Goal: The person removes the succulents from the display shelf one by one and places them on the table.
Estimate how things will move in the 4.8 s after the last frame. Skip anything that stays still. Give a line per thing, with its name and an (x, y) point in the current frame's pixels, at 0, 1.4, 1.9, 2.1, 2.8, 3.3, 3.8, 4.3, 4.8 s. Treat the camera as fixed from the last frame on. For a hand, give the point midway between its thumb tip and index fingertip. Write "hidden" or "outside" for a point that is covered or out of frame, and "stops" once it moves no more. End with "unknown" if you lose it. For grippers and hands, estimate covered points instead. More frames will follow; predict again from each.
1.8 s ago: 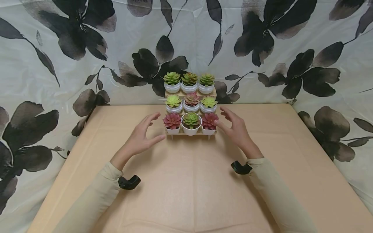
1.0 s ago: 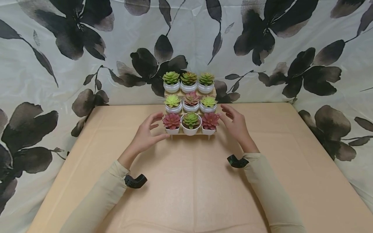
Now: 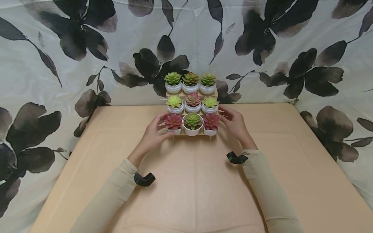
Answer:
pink succulent in white pot: (174, 124) (169, 124) (160, 122) (158, 122) (158, 124) (158, 125) stops
left hand: (170, 123) (166, 123) (156, 121) (155, 121) (155, 122) (156, 124) stops

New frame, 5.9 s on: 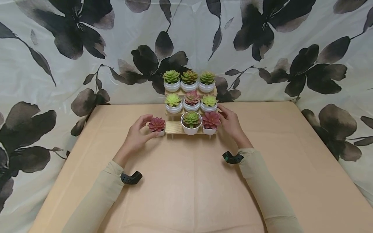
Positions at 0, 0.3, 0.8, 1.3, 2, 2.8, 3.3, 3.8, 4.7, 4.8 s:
left hand: (154, 124) (155, 123) (160, 124) (166, 125) (174, 124) (182, 124) (185, 124) (188, 123) stops

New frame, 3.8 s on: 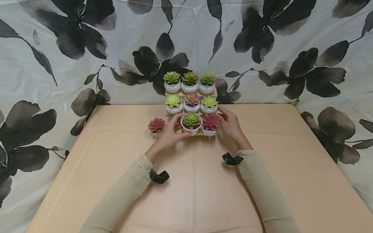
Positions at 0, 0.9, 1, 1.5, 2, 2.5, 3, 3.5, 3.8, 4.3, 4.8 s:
green succulent in round white pot: (191, 124) (190, 123) (190, 123) (186, 124) (179, 124) (174, 123) (170, 122) (164, 121) (162, 118) (154, 113) (153, 109)
left hand: (188, 124) (189, 123) (188, 123) (185, 125) (178, 125) (173, 124) (168, 123) (162, 122) (160, 119) (152, 113) (151, 110)

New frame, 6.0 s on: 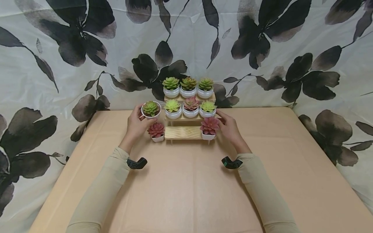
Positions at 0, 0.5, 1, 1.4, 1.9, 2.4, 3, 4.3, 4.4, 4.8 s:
green succulent in round white pot: (151, 111) (148, 113) (147, 116) stops
left hand: (149, 111) (146, 113) (144, 117) (142, 119) (142, 119) (139, 119) (138, 119) (153, 127) (156, 128) (162, 130)

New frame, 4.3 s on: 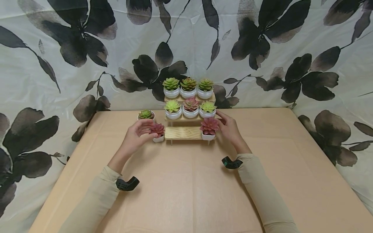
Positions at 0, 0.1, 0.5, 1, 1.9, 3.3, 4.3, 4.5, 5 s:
left hand: (153, 127) (156, 128) (162, 131) (170, 132) (182, 132) (197, 130) (203, 129) stops

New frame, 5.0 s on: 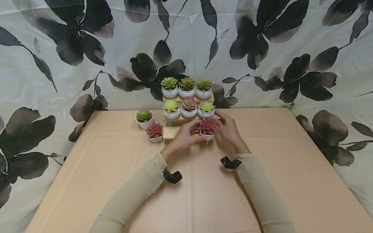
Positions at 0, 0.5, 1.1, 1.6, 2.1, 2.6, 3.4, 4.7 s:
pink succulent in white pot: (208, 128) (207, 129) (202, 131) (198, 132) (194, 132) (189, 132) (176, 132) (153, 130)
left hand: (205, 130) (204, 130) (199, 133) (195, 134) (191, 134) (186, 133) (172, 132) (149, 133)

